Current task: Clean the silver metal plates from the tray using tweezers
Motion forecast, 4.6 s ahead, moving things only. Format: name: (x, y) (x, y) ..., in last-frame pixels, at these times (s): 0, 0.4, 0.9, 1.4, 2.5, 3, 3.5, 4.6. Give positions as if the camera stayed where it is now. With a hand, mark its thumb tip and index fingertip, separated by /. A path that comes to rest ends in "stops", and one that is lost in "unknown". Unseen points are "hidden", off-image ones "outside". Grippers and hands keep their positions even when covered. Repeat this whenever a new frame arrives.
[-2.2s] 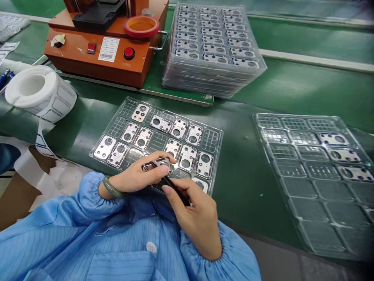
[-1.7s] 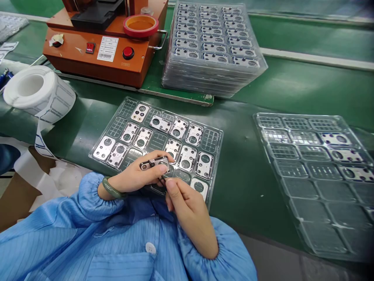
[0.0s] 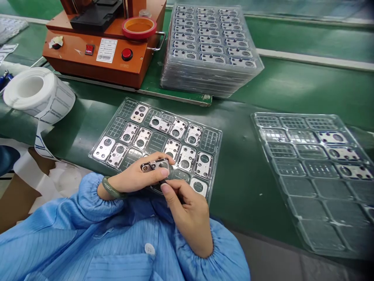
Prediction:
black tweezers: (171, 190) (169, 186) (163, 186) (169, 188) (159, 187) (160, 186) (159, 184) (167, 177)
left hand: (170, 171)/(174, 165) (168, 166)/(172, 162) (170, 167)/(174, 164) (168, 167)/(173, 163) (170, 168)/(174, 164) (168, 168)/(173, 163) (169, 167)/(174, 164) (167, 184)/(172, 152)
right hand: (164, 184)/(161, 191) (160, 183)/(161, 184) (165, 177)/(163, 202) (162, 187)/(161, 190) (162, 183)/(160, 206) (161, 188)/(157, 197) (161, 188)/(157, 194) (160, 185)/(164, 203)

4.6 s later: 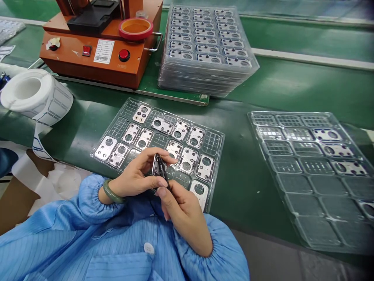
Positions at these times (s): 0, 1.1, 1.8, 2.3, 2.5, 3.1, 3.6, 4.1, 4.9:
black tweezers: (165, 176) (165, 180) (164, 185) (163, 182) (167, 188) (164, 180) (163, 178) (166, 182) (164, 177)
left hand: (165, 184)/(169, 152) (160, 192)/(164, 166) (158, 192)/(162, 166) (155, 194)/(161, 167) (155, 193)/(162, 168) (153, 194)/(162, 161) (150, 186)/(160, 162) (150, 185)/(160, 164) (151, 182)/(161, 163)
right hand: (159, 185)/(163, 202) (164, 188)/(157, 195) (168, 186)/(151, 202) (169, 187)/(154, 202) (172, 183)/(155, 207) (169, 189)/(158, 205) (167, 185)/(158, 201) (161, 192)/(163, 195) (170, 181)/(163, 190)

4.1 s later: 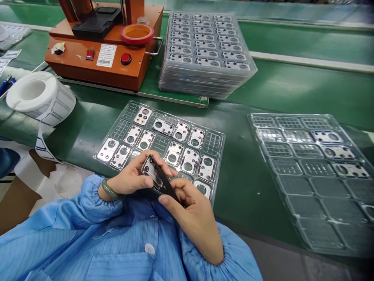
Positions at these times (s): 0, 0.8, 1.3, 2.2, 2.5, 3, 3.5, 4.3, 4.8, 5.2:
right hand: (161, 191)/(163, 194) (170, 181)/(163, 190) (176, 183)/(168, 188) (176, 182)/(171, 190) (177, 175)/(166, 192) (179, 184)/(170, 195) (168, 186)/(171, 182) (174, 181)/(171, 182) (178, 179)/(171, 195) (174, 184)/(168, 193)

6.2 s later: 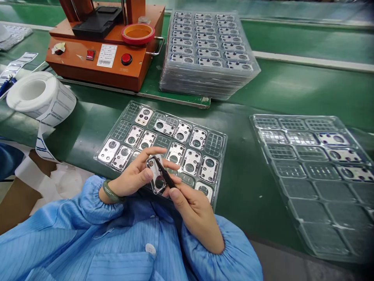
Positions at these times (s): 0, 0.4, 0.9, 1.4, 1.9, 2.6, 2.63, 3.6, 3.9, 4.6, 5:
black tweezers: (167, 178) (168, 180) (167, 180) (168, 184) (168, 187) (167, 182) (167, 182) (167, 185) (165, 180) (169, 179) (168, 178)
left hand: (149, 171)/(165, 153) (149, 172)/(162, 157) (147, 173)/(160, 160) (148, 170)/(160, 162) (148, 172)/(159, 163) (149, 171)/(161, 162) (149, 172)/(161, 162) (152, 176)/(161, 167) (149, 171)/(158, 165) (150, 170)/(159, 162) (149, 168)/(158, 161)
right hand: (169, 187)/(163, 199) (165, 188)/(166, 187) (173, 190)/(170, 199) (166, 193)/(168, 190) (174, 187)/(162, 203) (176, 186)/(169, 200) (176, 185)/(168, 201) (175, 186)/(161, 205) (170, 188)/(167, 185) (175, 184)/(166, 200) (175, 179)/(167, 181)

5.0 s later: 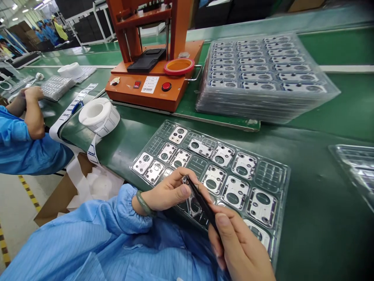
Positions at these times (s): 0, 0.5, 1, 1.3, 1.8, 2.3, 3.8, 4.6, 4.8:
left hand: (185, 190)/(194, 184) (186, 189)/(192, 184) (185, 191)/(193, 187) (184, 190)/(193, 187) (185, 189)/(192, 185) (184, 188)/(197, 187) (183, 186)/(200, 186) (185, 181)/(201, 183) (185, 177)/(204, 183)
right hand: (215, 209)/(203, 209) (206, 218)/(206, 211) (216, 227)/(213, 224) (219, 220)/(215, 225) (220, 209)/(205, 220) (219, 224)/(210, 232) (212, 221)/(208, 246) (222, 213)/(206, 211) (206, 218)/(204, 214)

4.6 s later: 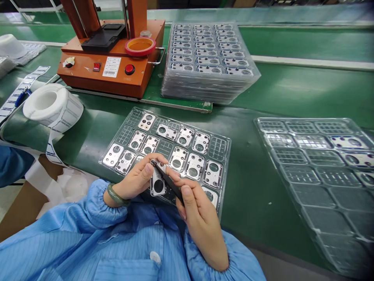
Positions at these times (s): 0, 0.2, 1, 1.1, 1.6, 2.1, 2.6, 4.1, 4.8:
silver metal plate: (158, 179) (158, 177) (156, 169) (156, 168) (156, 170) (155, 170) (144, 158) (147, 139) (145, 138)
black tweezers: (171, 183) (172, 186) (178, 182) (178, 181) (175, 180) (173, 176) (165, 163) (168, 142) (166, 148)
left hand: (150, 164)/(166, 163) (150, 161)/(168, 162) (160, 169)/(170, 153) (161, 168)/(170, 153) (162, 169)/(171, 157) (162, 168)/(166, 160) (151, 158)/(152, 147) (155, 137)/(161, 130) (153, 134)/(157, 129)
right hand: (183, 185)/(173, 186) (171, 193)/(171, 189) (176, 187)/(174, 187) (177, 188)/(174, 189) (183, 186)/(170, 198) (181, 183)/(177, 184) (163, 167)/(165, 164) (171, 136)/(168, 155) (163, 152)/(164, 158)

